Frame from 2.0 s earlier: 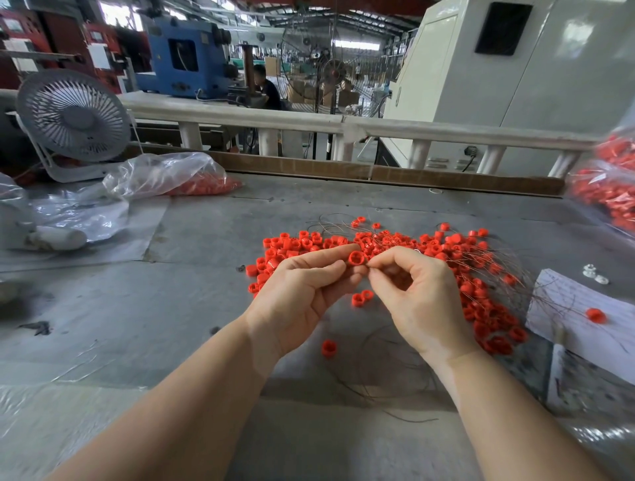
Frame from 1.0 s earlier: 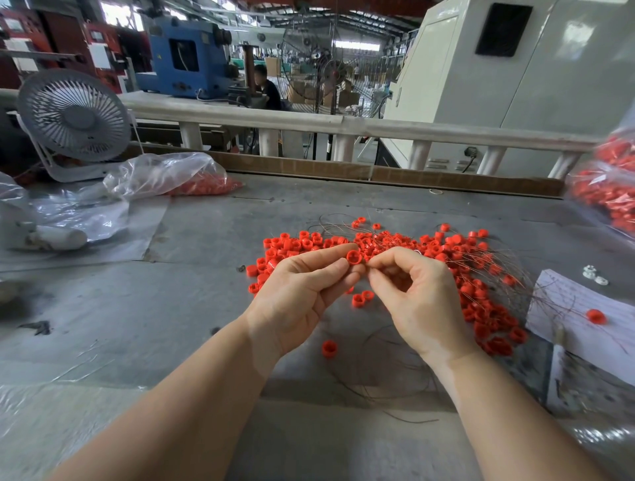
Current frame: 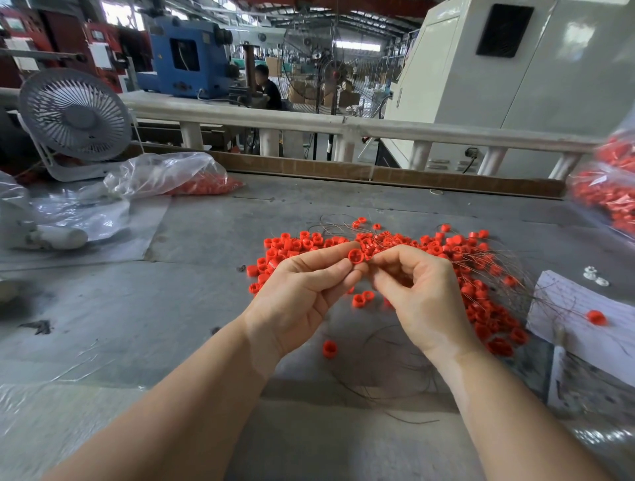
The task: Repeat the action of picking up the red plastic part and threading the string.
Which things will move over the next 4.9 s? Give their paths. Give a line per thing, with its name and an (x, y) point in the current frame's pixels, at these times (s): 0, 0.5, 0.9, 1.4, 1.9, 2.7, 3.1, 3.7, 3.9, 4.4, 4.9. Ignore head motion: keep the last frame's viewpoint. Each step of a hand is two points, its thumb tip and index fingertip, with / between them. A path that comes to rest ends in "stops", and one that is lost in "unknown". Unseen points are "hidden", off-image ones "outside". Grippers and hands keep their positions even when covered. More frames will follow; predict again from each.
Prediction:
red plastic insert: (368, 295) (368, 295) (368, 295) (368, 295) (368, 295) (368, 295) (368, 295) (375, 257) (380, 252) (379, 251) (366, 261)
thin brown string: (364, 367) (365, 365) (364, 364) (364, 347) stops
left hand: (348, 270)/(363, 249) (351, 264)/(367, 246) (351, 262)/(367, 247) (343, 262)/(351, 246) (344, 259)/(350, 246) (348, 263)/(353, 252) (349, 265)/(355, 251) stops
right hand: (363, 268)/(363, 270) (356, 267)/(355, 273) (354, 270)/(352, 276) (392, 284)/(383, 279) (386, 288)/(373, 283) (392, 280)/(384, 279) (373, 289)/(357, 287) (371, 263)/(372, 261) (376, 258)/(377, 252) (374, 259)/(377, 251) (364, 266)/(361, 260)

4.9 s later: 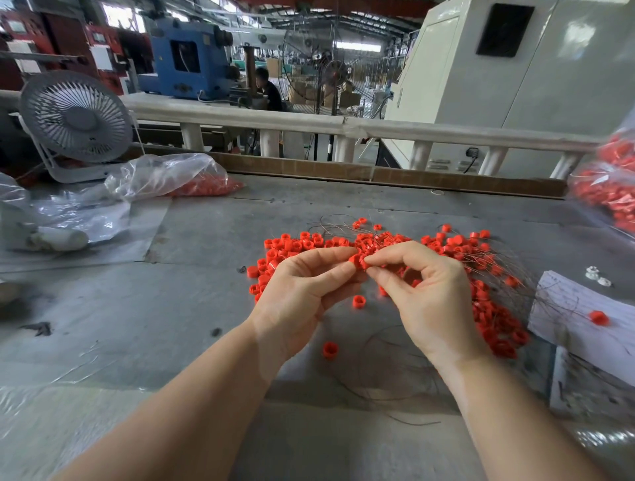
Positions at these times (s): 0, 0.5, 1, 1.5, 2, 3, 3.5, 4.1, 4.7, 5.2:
red plastic cap: (356, 261) (356, 261) (356, 260) (356, 258) (349, 249) (349, 248) (351, 254) (358, 259) stops
red plastic insert: (366, 262) (364, 260) (373, 256) (372, 258) (364, 268) (358, 276) (374, 254) (365, 259) stops
left hand: (353, 267)/(361, 253) (354, 268)/(362, 254) (352, 267)/(361, 250) (353, 266)/(361, 252) (346, 259)/(358, 243) (344, 257)/(355, 242) (351, 262)/(358, 248) (358, 267)/(362, 253) stops
right hand: (364, 266)/(362, 261) (365, 265)/(363, 260) (372, 257)/(373, 251) (371, 259)/(371, 254) (361, 271)/(364, 267) (355, 276)/(357, 272) (371, 257)/(375, 255) (371, 263)/(367, 261) (368, 263)/(365, 262) (365, 262)/(363, 259)

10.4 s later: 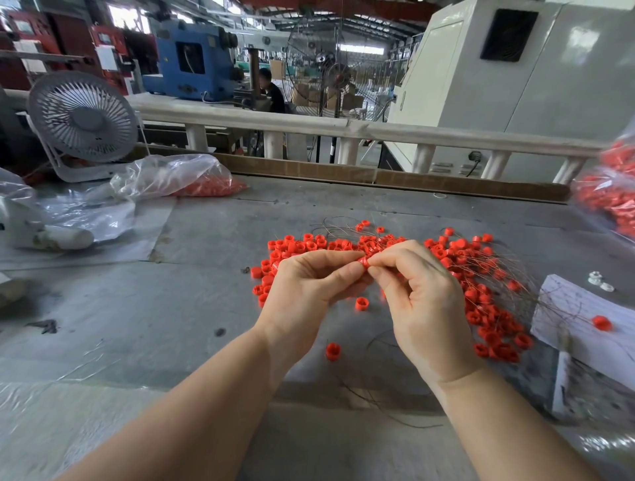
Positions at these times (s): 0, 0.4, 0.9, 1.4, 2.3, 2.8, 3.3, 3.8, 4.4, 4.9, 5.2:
red plastic insert: (367, 262) (367, 264) (378, 255) (372, 259) (370, 260) (368, 260) (368, 263) stops
right hand: (373, 262)/(369, 264) (373, 264)/(369, 267) (382, 249)/(379, 257) (378, 254)/(373, 258) (378, 257)/(376, 263) (377, 257)/(373, 262) (377, 260)/(370, 263) (374, 262)/(369, 266) (376, 261)/(371, 266) (374, 264)/(368, 267) (368, 273)/(364, 269)

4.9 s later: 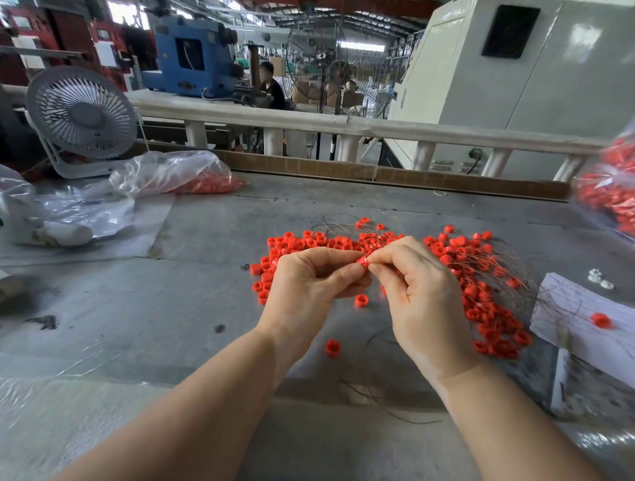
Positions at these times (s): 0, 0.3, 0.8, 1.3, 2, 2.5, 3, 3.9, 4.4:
red plastic cap: (361, 262) (361, 262) (371, 264) (372, 268) (366, 269) (360, 260) stops
left hand: (361, 269)/(367, 258) (359, 268)/(365, 258) (337, 271)/(375, 261) (334, 277)/(373, 269) (365, 269)/(371, 271) (360, 268)/(365, 253) (363, 266)/(372, 255) stops
right hand: (374, 260)/(368, 263) (368, 270)/(364, 265) (367, 269)/(371, 267) (369, 270)/(378, 277) (362, 271)/(374, 261) (379, 263)/(382, 248) (382, 263)/(378, 263) (367, 260)/(368, 260) (363, 264)/(362, 259)

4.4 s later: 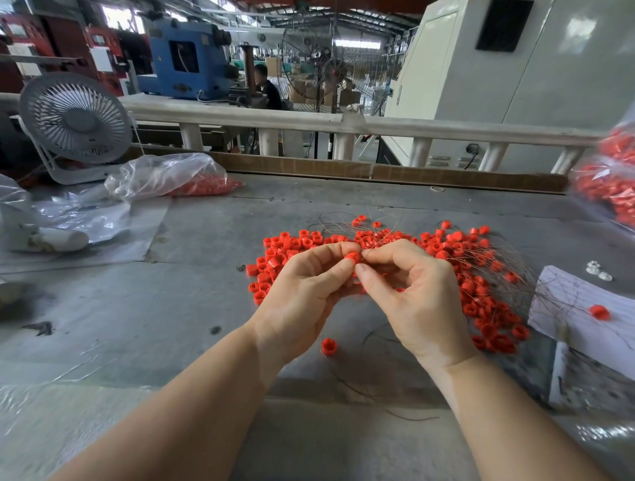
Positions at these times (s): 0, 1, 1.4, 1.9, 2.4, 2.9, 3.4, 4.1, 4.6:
red plastic cap: (352, 258) (352, 253) (354, 252) (358, 257) (364, 253) (364, 257) (365, 255) (359, 255) (355, 258)
thin brown string: (363, 342) (370, 209) (364, 213) (367, 223) (358, 219) (348, 224) (356, 223) (363, 225) hidden
left hand: (354, 263)/(368, 255) (351, 260)/(363, 244) (352, 262)/(360, 246) (362, 266)/(362, 253) (366, 262)/(369, 246) (364, 264)/(366, 253) (370, 263)/(367, 252) (361, 263)/(363, 253) (354, 265)/(353, 255)
right hand: (357, 262)/(356, 257) (367, 260)/(358, 243) (351, 257)/(353, 247) (358, 260)/(355, 256) (361, 252)/(359, 254) (362, 253)/(357, 260) (358, 253)/(357, 260) (359, 251)/(353, 261) (362, 254)/(364, 261)

